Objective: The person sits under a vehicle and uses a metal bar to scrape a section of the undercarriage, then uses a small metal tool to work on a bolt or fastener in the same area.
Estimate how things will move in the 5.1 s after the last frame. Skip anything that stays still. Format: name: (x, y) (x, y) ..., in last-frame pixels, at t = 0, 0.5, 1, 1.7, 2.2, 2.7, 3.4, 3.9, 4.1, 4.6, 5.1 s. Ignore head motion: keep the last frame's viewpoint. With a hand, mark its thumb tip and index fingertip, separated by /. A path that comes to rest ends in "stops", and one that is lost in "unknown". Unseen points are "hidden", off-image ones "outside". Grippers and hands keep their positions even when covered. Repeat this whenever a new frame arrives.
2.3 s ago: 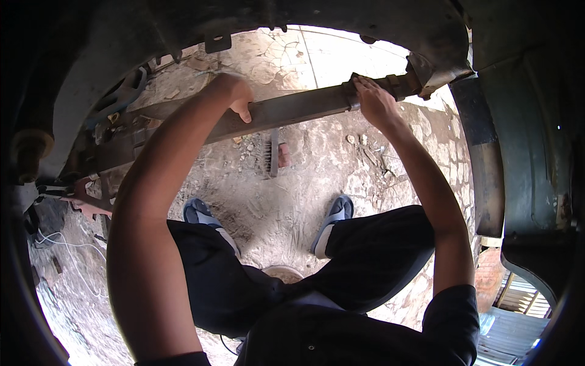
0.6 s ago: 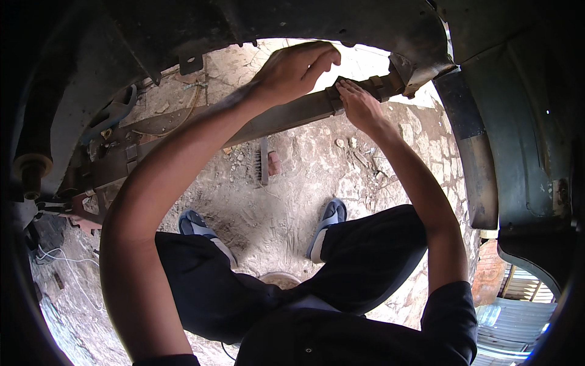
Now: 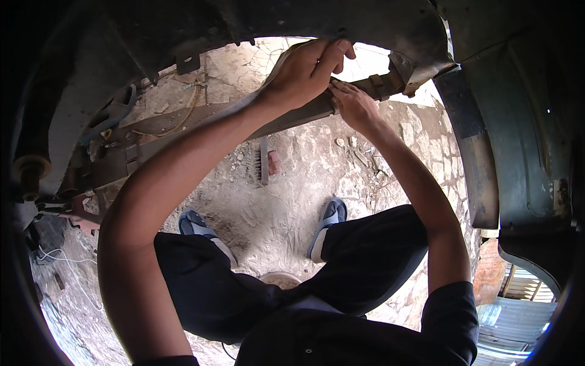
reddish-brown sandpaper piece: (334, 83) (343, 81) (331, 83) (327, 84) (348, 80) (340, 82) (343, 85) (323, 89) (342, 81) (346, 83) (332, 86)
left hand: (344, 47)/(345, 58) (268, 109)/(263, 94) (240, 125)/(235, 114) (234, 131)/(233, 113) (233, 132)/(233, 109) (228, 131)/(224, 110) (231, 131)/(229, 108) (228, 131)/(223, 112) (233, 131)/(226, 112) (235, 130)/(231, 109) (232, 133)/(226, 113)
right hand: (335, 98)/(332, 86) (345, 93)/(342, 83) (335, 95)/(331, 86) (331, 95)/(325, 87) (349, 92)/(346, 84) (338, 96)/(335, 89) (336, 96)/(336, 88) (323, 101)/(321, 90) (342, 95)/(338, 84) (345, 95)/(343, 86) (336, 97)/(334, 89)

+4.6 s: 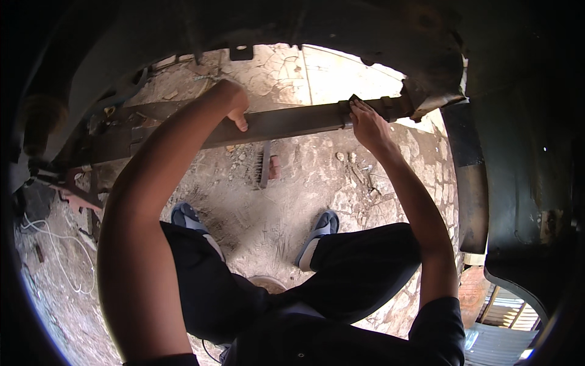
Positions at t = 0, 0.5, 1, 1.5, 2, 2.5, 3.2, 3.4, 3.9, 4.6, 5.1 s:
reddish-brown sandpaper piece: (354, 101) (340, 102) (344, 100) (353, 98) (351, 98) stops

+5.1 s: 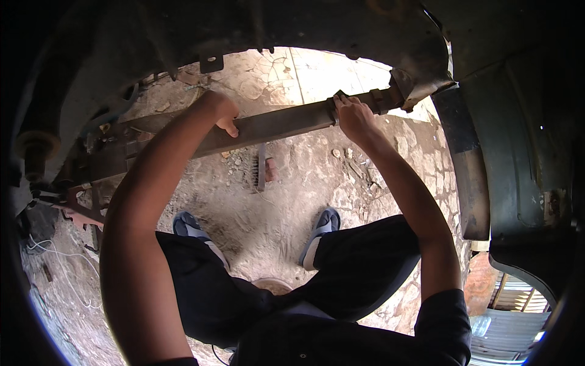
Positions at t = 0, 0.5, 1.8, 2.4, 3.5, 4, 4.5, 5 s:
reddish-brown sandpaper piece: (340, 96) (336, 97) (344, 95) (323, 98) (324, 97) (335, 95) (337, 96) (325, 97)
right hand: (338, 110)/(337, 98) (335, 111)/(334, 100) (346, 107)/(342, 95) (333, 109)/(327, 97) (331, 110)/(325, 96) (344, 107)/(338, 94) (342, 106)/(341, 97) (334, 108)/(328, 99)

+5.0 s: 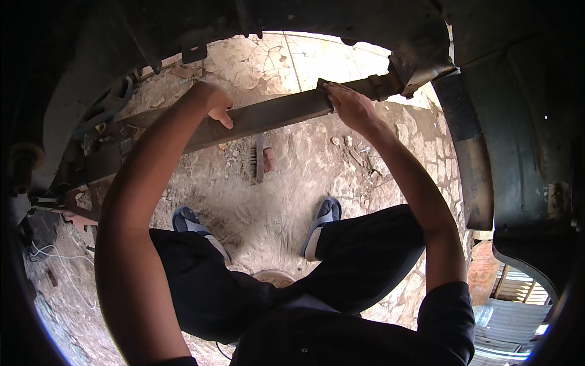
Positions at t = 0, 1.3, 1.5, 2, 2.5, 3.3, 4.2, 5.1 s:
reddish-brown sandpaper piece: (323, 85) (318, 89) (317, 101) (317, 114) (307, 161) (292, 161) (370, 129) (341, 132)
small thin metal pin: hidden hidden hidden hidden hidden hidden (402, 151) (353, 120)
left hand: (228, 129)/(223, 110) (244, 120)/(249, 92) (304, 110)/(311, 84) (307, 124)/(294, 125) (298, 166)/(291, 162) (283, 165)/(282, 158) (367, 126)/(364, 114) (324, 142)/(334, 125)
right hand: (332, 96)/(327, 86) (328, 97)/(320, 89) (328, 103)/(320, 95) (385, 134)/(380, 135) (363, 160)/(359, 154) (361, 159)/(359, 158) (404, 161)/(407, 145) (368, 130)/(364, 117)

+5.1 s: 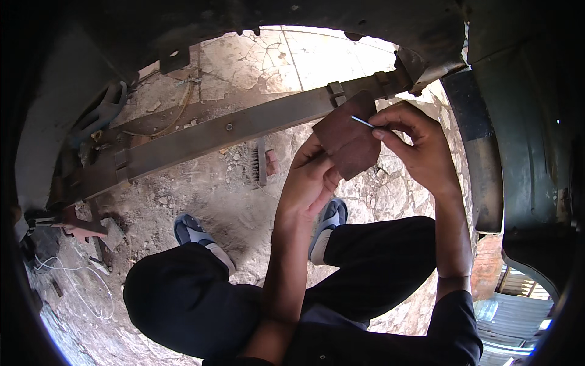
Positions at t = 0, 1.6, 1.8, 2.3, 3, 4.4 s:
reddish-brown sandpaper piece: (349, 135) (331, 147) (332, 143) (323, 139) (312, 147) (301, 137)
small thin metal pin: (363, 122) (340, 116) (335, 131) (337, 136) (351, 98) hidden
left hand: (331, 147)/(341, 128) (332, 144)/(332, 131) (326, 135)/(327, 124) (320, 133)/(322, 129) (316, 146)/(314, 141) (297, 136)/(298, 123)
right hand: (378, 133)/(374, 119) (352, 121)/(348, 105) (347, 133)/(339, 110) (346, 139)/(342, 119) (360, 101)/(365, 94) (316, 148)/(297, 120)

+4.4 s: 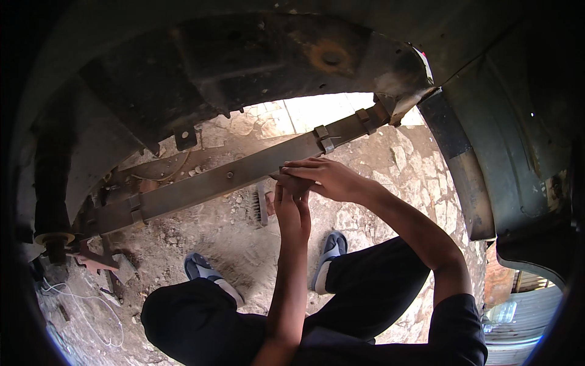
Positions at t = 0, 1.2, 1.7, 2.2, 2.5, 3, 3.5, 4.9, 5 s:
reddish-brown sandpaper piece: (292, 180) (348, 125) (347, 131) (341, 130) (339, 128) (320, 136) (333, 129) (324, 140) (318, 143)
left hand: (289, 180)/(289, 169) (332, 146)/(333, 136) (328, 139)/(328, 135) (290, 122)/(297, 118) (206, 134)/(210, 133) (152, 119)/(153, 117) (154, 116)/(155, 114) (261, 207)/(266, 211) (259, 208)/(264, 211)
right hand: (306, 189)/(287, 166) (354, 133)/(358, 112) (356, 131)/(354, 116) (352, 148)/(344, 128) (345, 147)/(342, 130) (329, 154)/(321, 136) (335, 150)/(329, 132) (343, 151)/(329, 137) (337, 153)/(322, 140)

